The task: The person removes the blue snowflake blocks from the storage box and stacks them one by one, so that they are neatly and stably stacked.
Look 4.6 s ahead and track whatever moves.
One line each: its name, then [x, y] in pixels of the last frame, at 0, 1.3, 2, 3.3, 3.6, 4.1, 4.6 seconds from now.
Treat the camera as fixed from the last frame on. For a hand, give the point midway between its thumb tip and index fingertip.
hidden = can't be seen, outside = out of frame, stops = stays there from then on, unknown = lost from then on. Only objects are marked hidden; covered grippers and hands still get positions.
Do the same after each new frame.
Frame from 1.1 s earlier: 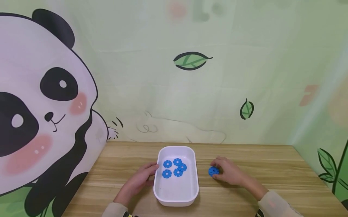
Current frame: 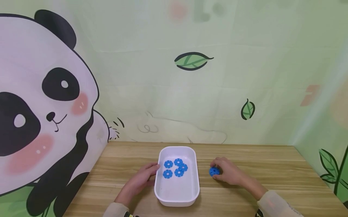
blue snowflake block: [167, 174] [167, 174] [168, 174] [168, 175] [169, 175] [168, 176] [180, 168]
right hand: [206, 167] [166, 164] [164, 170] [166, 170] [166, 171] [165, 171] [175, 164]

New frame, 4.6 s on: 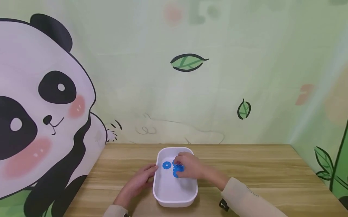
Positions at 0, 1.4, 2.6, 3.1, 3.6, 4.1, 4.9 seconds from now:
blue snowflake block: [178, 168] [212, 168] [212, 170] stops
right hand: [174, 165] [205, 164] [205, 166] [201, 160] [179, 158] [176, 162] [177, 163]

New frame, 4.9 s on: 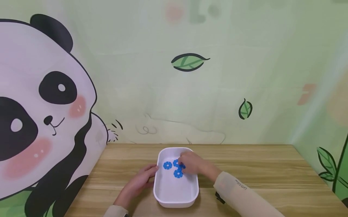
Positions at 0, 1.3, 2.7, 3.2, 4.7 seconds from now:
blue snowflake block: [182, 166] [182, 167] [202, 157] [213, 163] [213, 170]
right hand: [178, 163] [177, 164] [196, 155] [206, 160] [206, 166]

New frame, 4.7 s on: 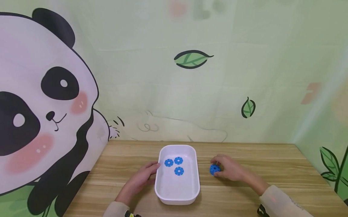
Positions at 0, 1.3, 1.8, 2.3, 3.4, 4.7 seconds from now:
right hand: [207, 164] [176, 160] [174, 166] stops

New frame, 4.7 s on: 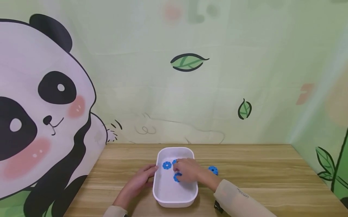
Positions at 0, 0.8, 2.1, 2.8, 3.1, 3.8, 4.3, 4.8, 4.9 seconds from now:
blue snowflake block: [178, 177] [179, 175] [200, 158] [214, 168] stops
right hand: [173, 170] [175, 171] [194, 156] [206, 164] [205, 164] [205, 166] [200, 159] [177, 156] [175, 157]

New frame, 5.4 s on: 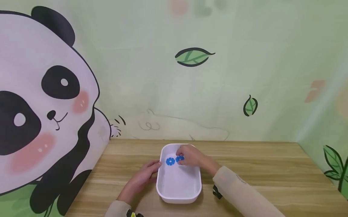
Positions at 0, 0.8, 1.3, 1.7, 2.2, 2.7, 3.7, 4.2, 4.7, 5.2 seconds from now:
blue snowflake block: [180, 159] [180, 159] [180, 162] [180, 162] [180, 161] [181, 161] [200, 153] [215, 162] [216, 166] [216, 166]
right hand: [175, 155] [176, 156] [177, 157] [177, 158] [177, 157] [177, 157] [194, 150] [208, 159] [209, 161] [209, 162]

